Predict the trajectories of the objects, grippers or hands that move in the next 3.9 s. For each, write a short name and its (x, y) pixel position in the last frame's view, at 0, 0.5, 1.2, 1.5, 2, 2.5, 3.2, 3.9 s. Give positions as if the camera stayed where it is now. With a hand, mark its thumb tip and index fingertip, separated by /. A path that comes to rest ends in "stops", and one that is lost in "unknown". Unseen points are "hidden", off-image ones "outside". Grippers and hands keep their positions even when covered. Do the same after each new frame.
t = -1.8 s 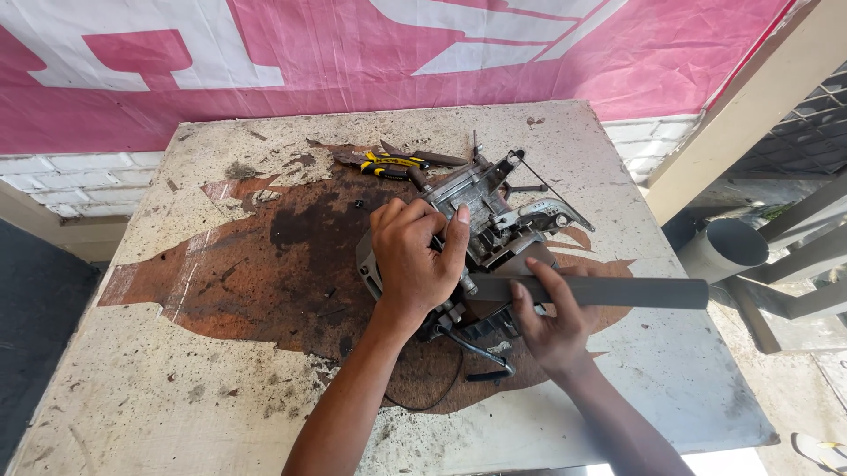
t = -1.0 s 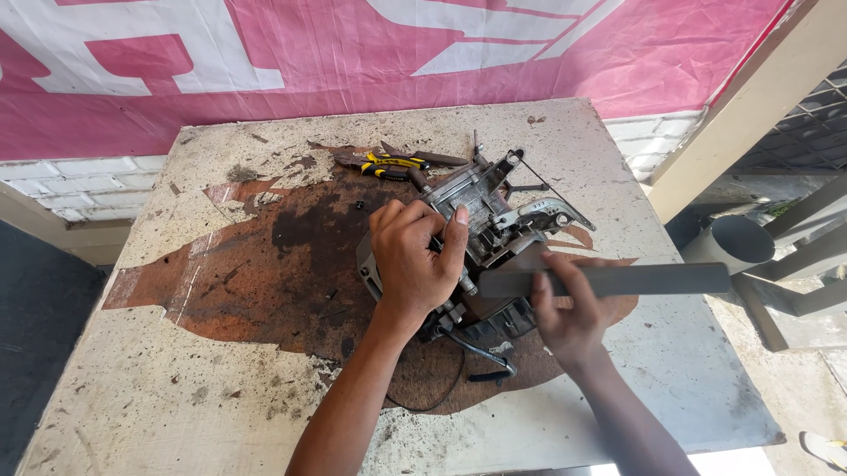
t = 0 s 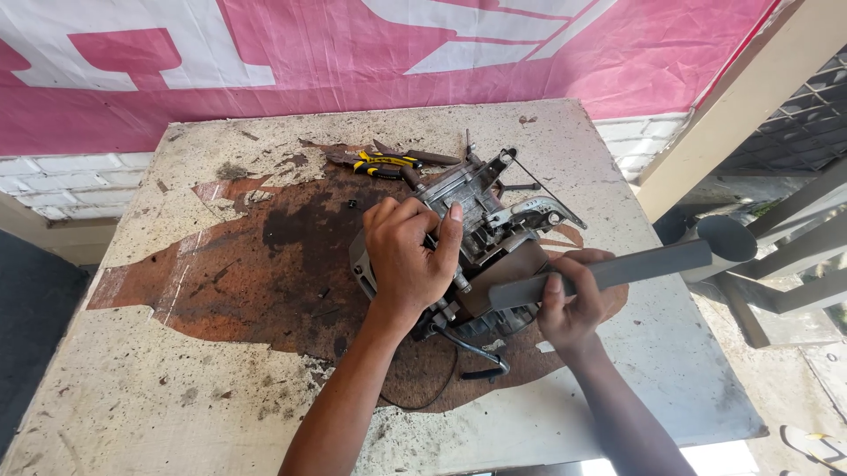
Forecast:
long flat grey file: (601, 274) (594, 281) (568, 290) (560, 291) (581, 277) (594, 268) (601, 244) (584, 256)
right hand: (554, 275)/(543, 261) (542, 283)/(539, 266) (512, 301)/(512, 273) (505, 305)/(504, 275) (531, 292)/(531, 256) (554, 279)/(545, 250) (588, 239)/(570, 229) (569, 264)/(551, 237)

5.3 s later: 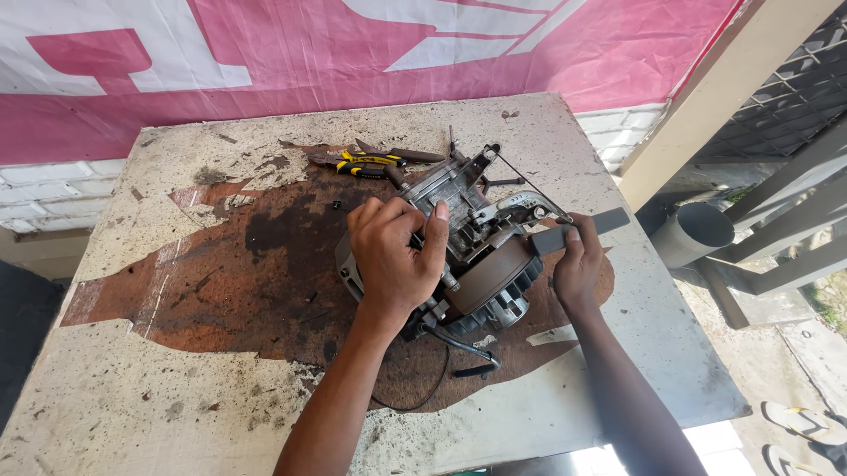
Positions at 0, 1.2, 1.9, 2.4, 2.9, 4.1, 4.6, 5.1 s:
long flat grey file: (580, 230) (564, 245) (577, 233) (568, 244) (561, 246) (569, 235) (569, 236) (577, 245)
right hand: (582, 226)/(559, 218) (553, 253)/(531, 237) (569, 233)/(550, 226) (556, 251)/(537, 236) (555, 251)/(527, 239) (545, 239)/(535, 233) (541, 242)/(540, 229) (533, 253)/(537, 240)

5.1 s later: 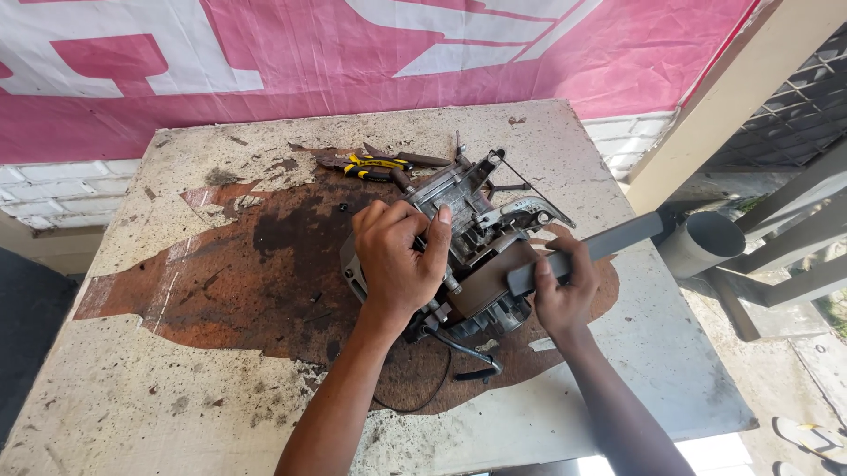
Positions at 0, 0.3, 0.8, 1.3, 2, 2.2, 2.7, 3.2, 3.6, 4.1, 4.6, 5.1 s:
long flat grey file: (585, 251) (586, 244) (585, 246) (577, 252) (572, 250) (595, 235) (586, 248) (573, 258) (571, 256) (575, 241) (581, 244) (578, 250)
right hand: (540, 259)/(544, 246) (566, 246)/(556, 236) (557, 249)/(548, 239) (534, 265)/(530, 242) (535, 263)/(530, 247) (568, 241)/(558, 229) (552, 259)/(544, 241) (526, 277)/(525, 253) (524, 274)/(522, 255) (541, 257)/(532, 241) (554, 251)/(542, 236) (541, 262)/(534, 243)

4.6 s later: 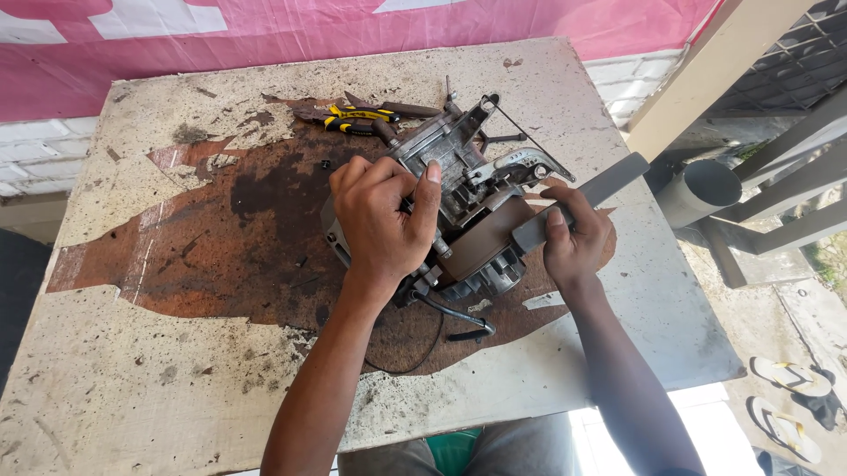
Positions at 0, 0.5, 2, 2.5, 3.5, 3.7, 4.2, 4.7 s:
long flat grey file: (580, 201) (577, 207) (578, 197) (574, 210) (579, 219) (592, 205) (594, 203) (584, 216)
right hand: (552, 210)/(539, 193) (538, 222)/(530, 202) (556, 196)/(545, 199) (538, 219)/(527, 208) (514, 236)/(520, 193) (545, 218)/(542, 175) (545, 219)/(551, 189) (518, 234)/(558, 204)

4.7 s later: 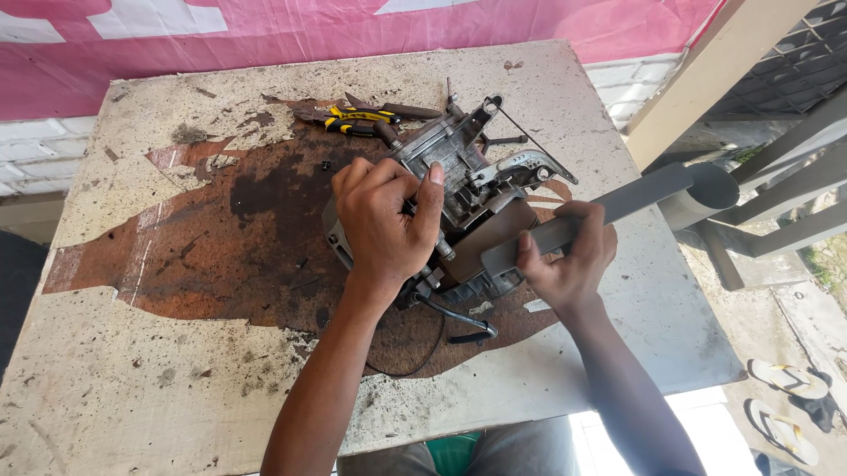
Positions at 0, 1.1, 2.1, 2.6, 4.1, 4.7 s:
long flat grey file: (586, 218) (590, 213) (602, 204) (571, 206) (583, 203) (587, 198)
right hand: (521, 236)/(560, 206) (531, 223)/(559, 204) (550, 212)/(571, 203) (554, 203)/(544, 209) (565, 215)/(552, 196) (572, 198)/(560, 193)

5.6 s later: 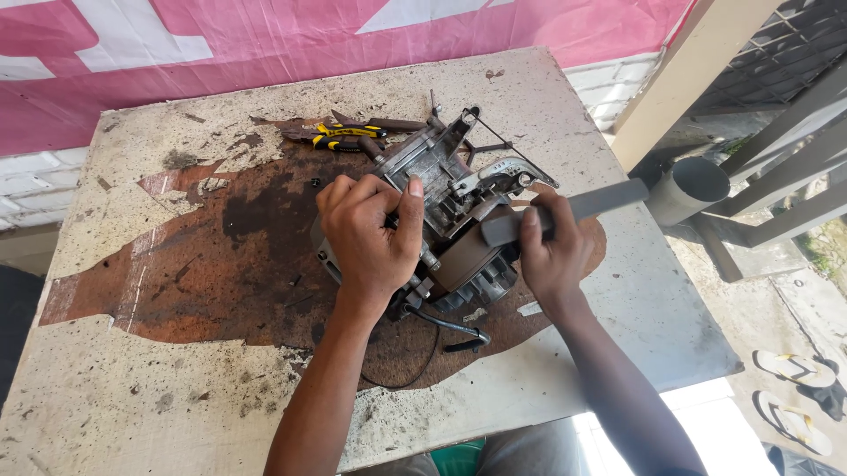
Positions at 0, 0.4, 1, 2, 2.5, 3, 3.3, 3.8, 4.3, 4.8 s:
long flat grey file: (564, 212) (567, 207) (558, 217) (562, 220) (562, 214) (553, 222) (568, 217) (559, 224) (554, 227) (568, 215)
right hand: (524, 209)/(524, 203) (528, 199)/(526, 194) (482, 227)/(502, 205) (487, 227)/(504, 209) (513, 213)/(516, 209) (499, 234)/(502, 220) (514, 219)/(517, 212) (499, 231)/(508, 221) (490, 239)/(498, 228) (520, 222)/(526, 215)

